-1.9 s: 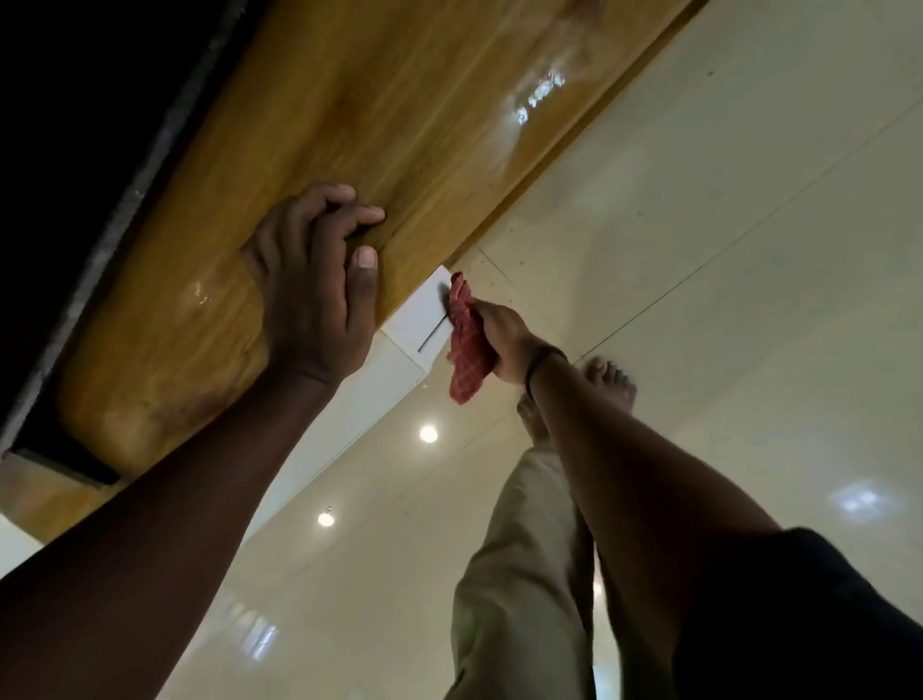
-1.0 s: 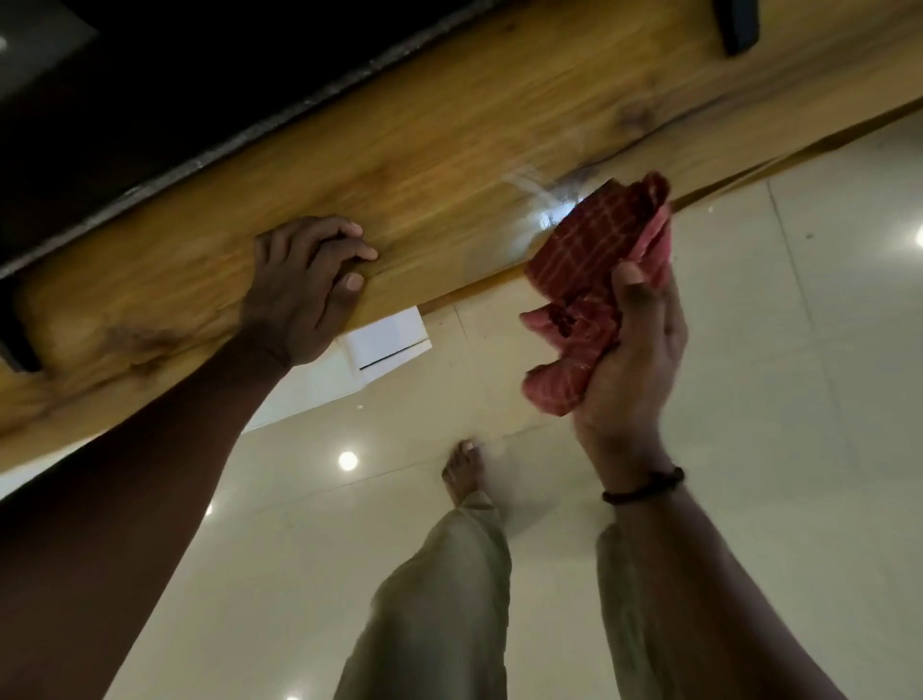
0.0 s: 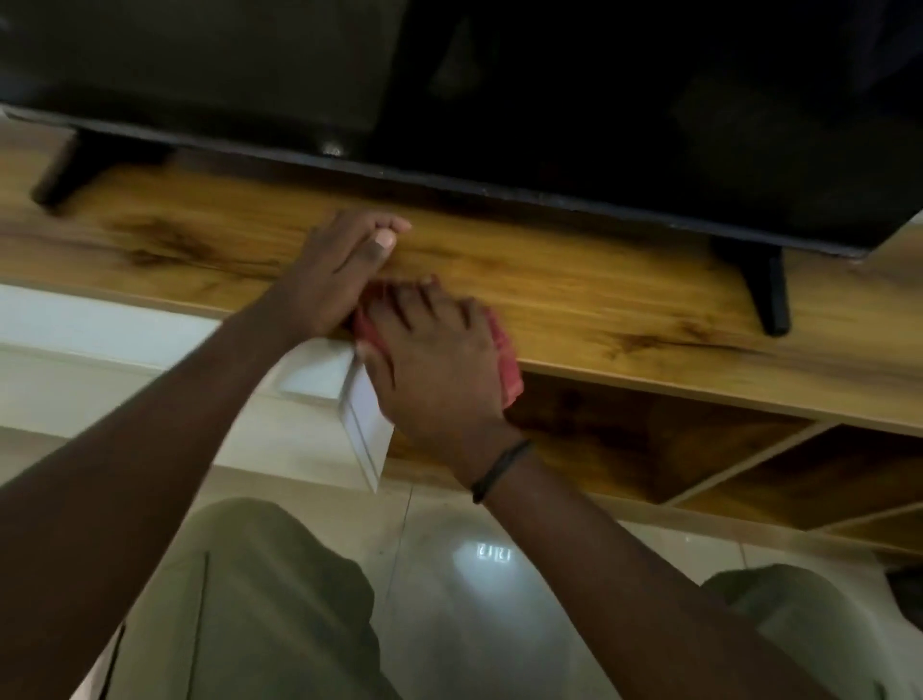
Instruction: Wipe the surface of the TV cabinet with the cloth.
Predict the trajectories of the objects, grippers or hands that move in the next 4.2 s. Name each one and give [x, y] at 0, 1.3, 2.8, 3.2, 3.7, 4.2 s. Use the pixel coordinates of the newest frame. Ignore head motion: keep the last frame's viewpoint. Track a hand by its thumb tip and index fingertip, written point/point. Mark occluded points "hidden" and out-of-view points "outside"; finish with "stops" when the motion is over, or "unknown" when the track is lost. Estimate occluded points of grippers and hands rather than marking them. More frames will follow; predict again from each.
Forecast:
red checked cloth: [483, 343] [819, 417] [910, 493] [890, 505] outside [761, 454]
left hand: [379, 235]/[400, 227] [820, 425]/[919, 361] [843, 426]/[893, 378] [848, 428]/[915, 379] [900, 353]/[921, 343] [638, 442]/[664, 399]
right hand: [386, 353]/[390, 308] [840, 435]/[849, 370] [894, 495]/outside [889, 503]/[920, 502] outside [722, 467]/[755, 454]

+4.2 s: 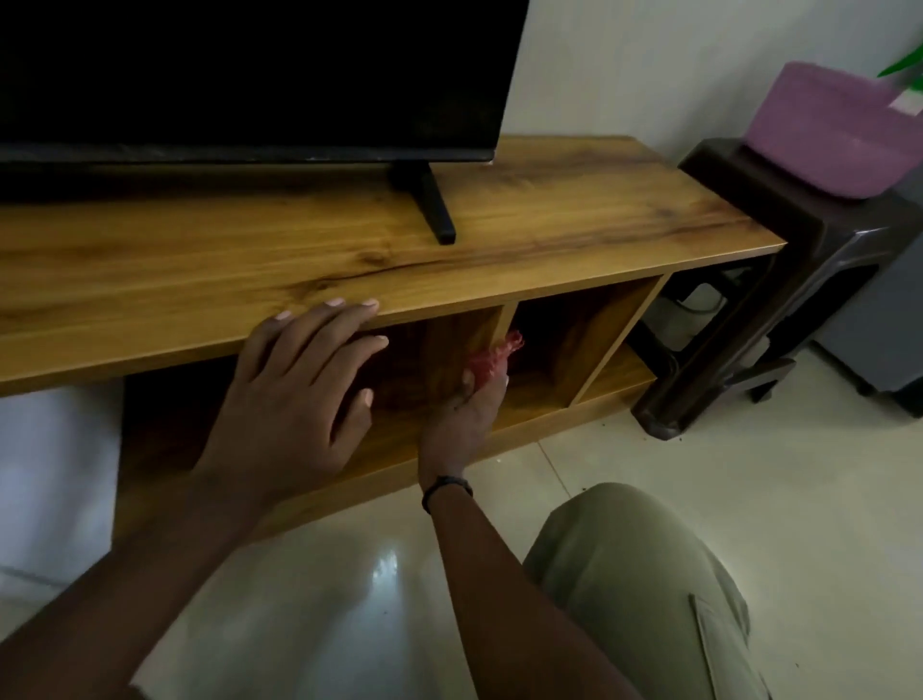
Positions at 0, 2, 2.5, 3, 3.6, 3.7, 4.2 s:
red checked cloth: [493, 359] hidden hidden hidden [192, 473] [281, 448] [396, 439]
left hand: [355, 395]/[365, 340] [254, 522]/[200, 453] unknown

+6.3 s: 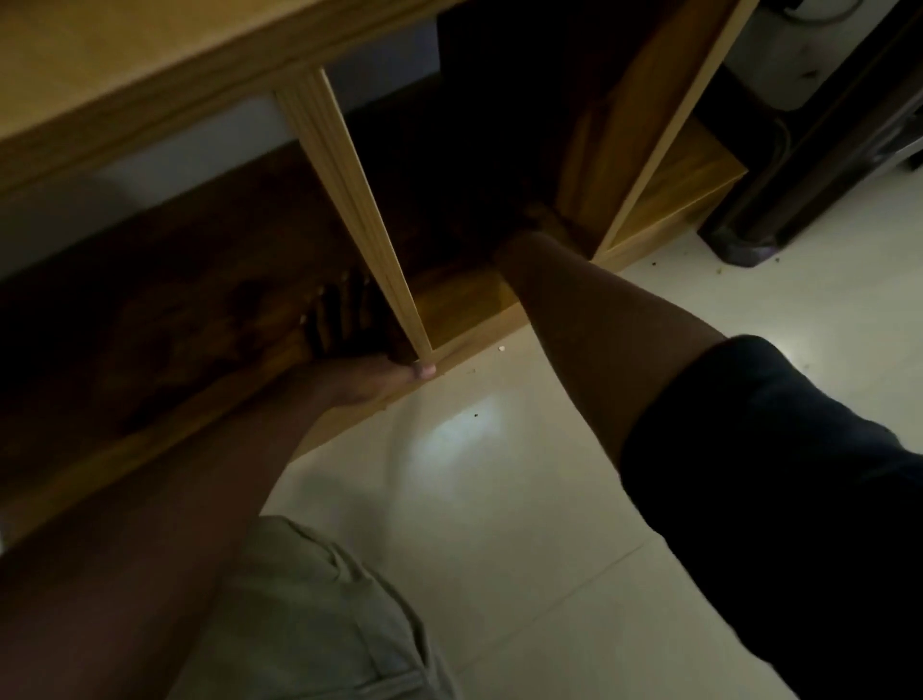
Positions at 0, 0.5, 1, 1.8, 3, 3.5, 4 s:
red checked cloth: hidden hidden [448, 255] [658, 287] [657, 143] hidden hidden

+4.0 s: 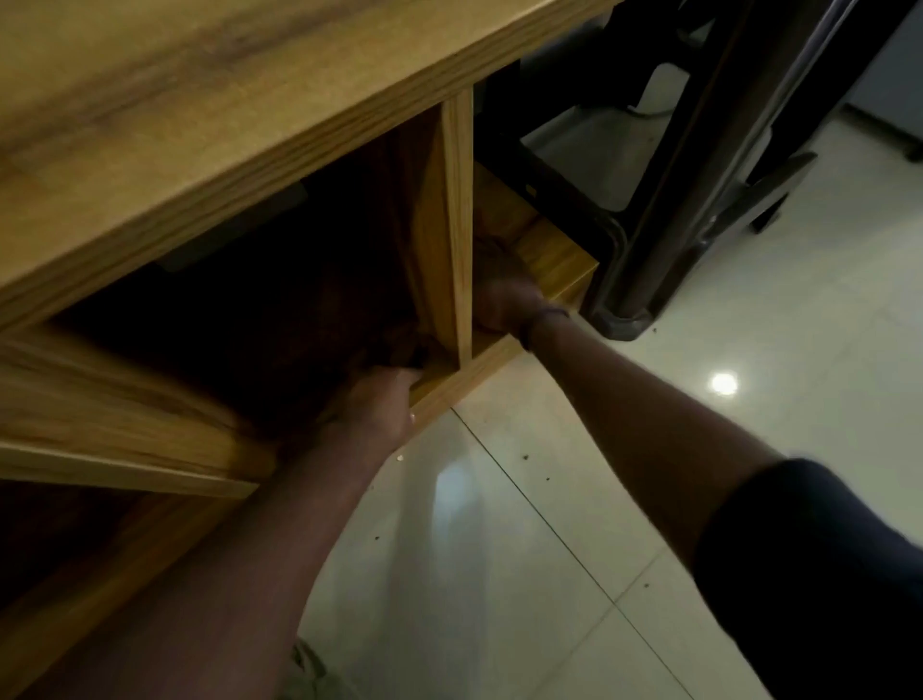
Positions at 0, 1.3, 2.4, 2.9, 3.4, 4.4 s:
red checked cloth: hidden [366, 426] [100, 645] outside outside hidden
left hand: [410, 404]/[413, 362] [175, 615]/[175, 550] outside outside outside unknown
right hand: [451, 268]/[453, 228] [396, 429]/[408, 416] [70, 684]/[146, 641] outside outside unknown

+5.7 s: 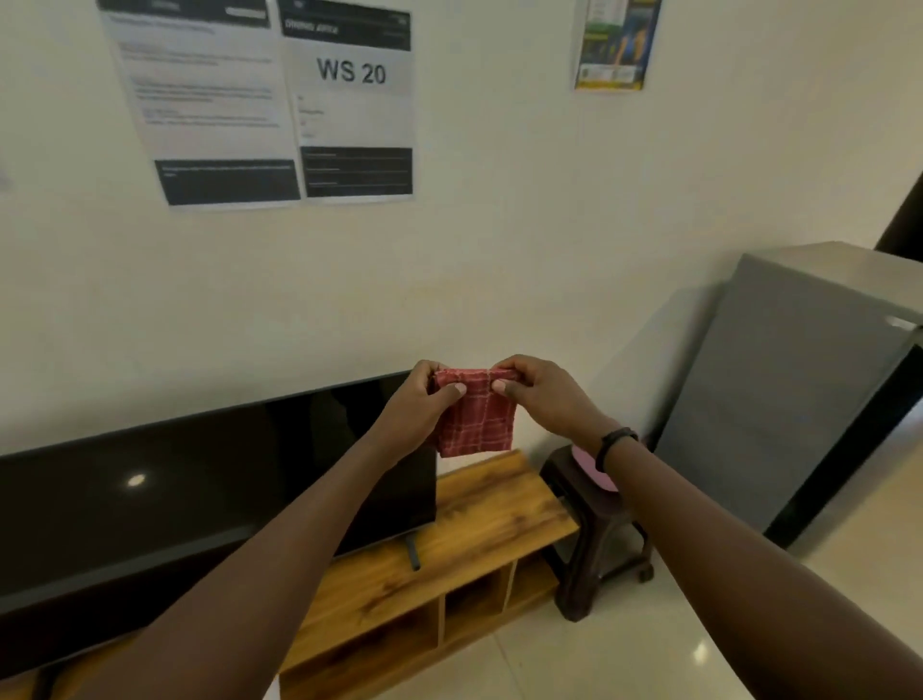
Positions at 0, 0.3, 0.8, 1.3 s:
red checked cloth: [475, 411] [619, 383] [704, 373] [632, 373]
left hand: [474, 378]/[466, 373] [605, 353]/[594, 350] [693, 367]/[675, 349] [615, 376]/[624, 369]
right hand: [506, 375]/[504, 372] [641, 374]/[636, 372] [729, 364]/[733, 356] [653, 377]/[645, 372]

